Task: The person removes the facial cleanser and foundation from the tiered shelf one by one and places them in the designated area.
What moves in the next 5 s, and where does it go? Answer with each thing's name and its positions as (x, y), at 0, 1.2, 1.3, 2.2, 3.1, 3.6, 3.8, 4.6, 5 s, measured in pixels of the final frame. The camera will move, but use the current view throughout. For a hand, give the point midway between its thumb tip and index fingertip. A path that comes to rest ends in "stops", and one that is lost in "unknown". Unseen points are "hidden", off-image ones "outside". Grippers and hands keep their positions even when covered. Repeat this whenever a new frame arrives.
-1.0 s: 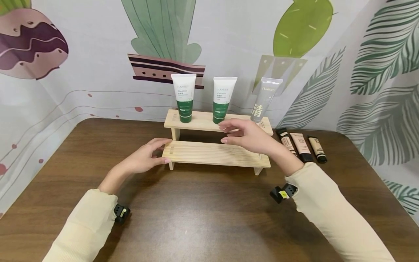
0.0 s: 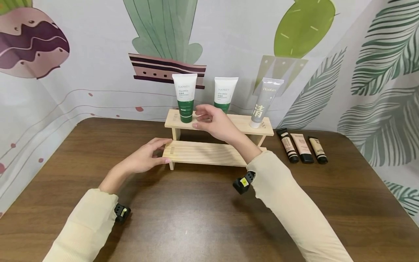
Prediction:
white and green cleanser tube: (185, 97) (185, 97) (185, 97) (188, 103) (206, 113) (217, 120) (223, 123) (257, 131) (271, 135)
right hand: (195, 116) (186, 110) (186, 110) (189, 116) (207, 128) (218, 134) (225, 138) (258, 143) (270, 147)

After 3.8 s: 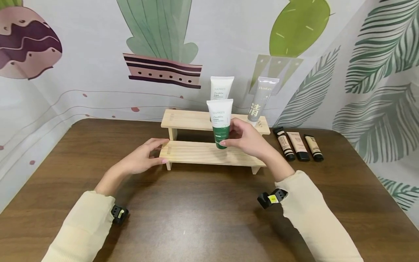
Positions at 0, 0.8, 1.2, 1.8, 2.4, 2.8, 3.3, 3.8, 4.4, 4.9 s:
white and green cleanser tube: (220, 123) (254, 130) (267, 134) (291, 149) (302, 168) (303, 174) (299, 181) stops
right hand: (222, 137) (254, 142) (267, 146) (293, 162) (305, 181) (308, 186) (311, 191) (313, 186) (308, 184) (308, 184)

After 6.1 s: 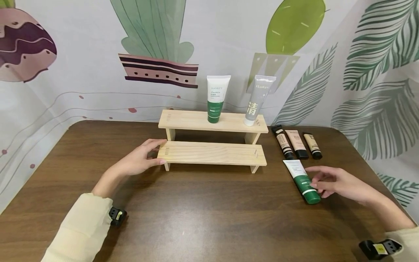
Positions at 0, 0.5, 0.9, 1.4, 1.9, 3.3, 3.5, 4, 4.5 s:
right hand: (310, 178) (306, 168) (297, 160) (281, 155) (264, 149) (223, 115) (221, 113) (217, 110) (215, 109)

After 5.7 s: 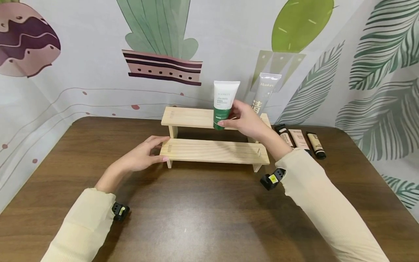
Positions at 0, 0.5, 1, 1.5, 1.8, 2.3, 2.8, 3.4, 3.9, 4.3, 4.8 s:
white and green cleanser tube: (224, 104) (229, 110) (239, 119) (259, 131) (274, 137) (298, 145) (324, 156) (331, 173) (332, 178) (329, 181) (327, 183)
right hand: (221, 116) (226, 121) (237, 131) (258, 143) (273, 149) (299, 156) (327, 170) (336, 186) (339, 191) (341, 193) (335, 193)

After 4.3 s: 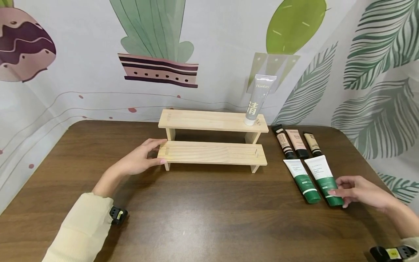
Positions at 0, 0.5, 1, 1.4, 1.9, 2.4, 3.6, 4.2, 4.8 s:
white and green cleanser tube: (324, 180) (323, 182) (323, 182) (321, 180) (320, 180) (317, 175) stops
right hand: (337, 192) (332, 192) (334, 186) (332, 184) (329, 183) (332, 175) (280, 126) (256, 117) (252, 114)

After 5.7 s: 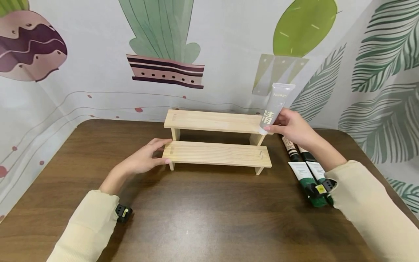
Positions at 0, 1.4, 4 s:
translucent gray cleanser tube: (274, 108) (335, 151) (346, 186)
right hand: (266, 122) (337, 167) (357, 195)

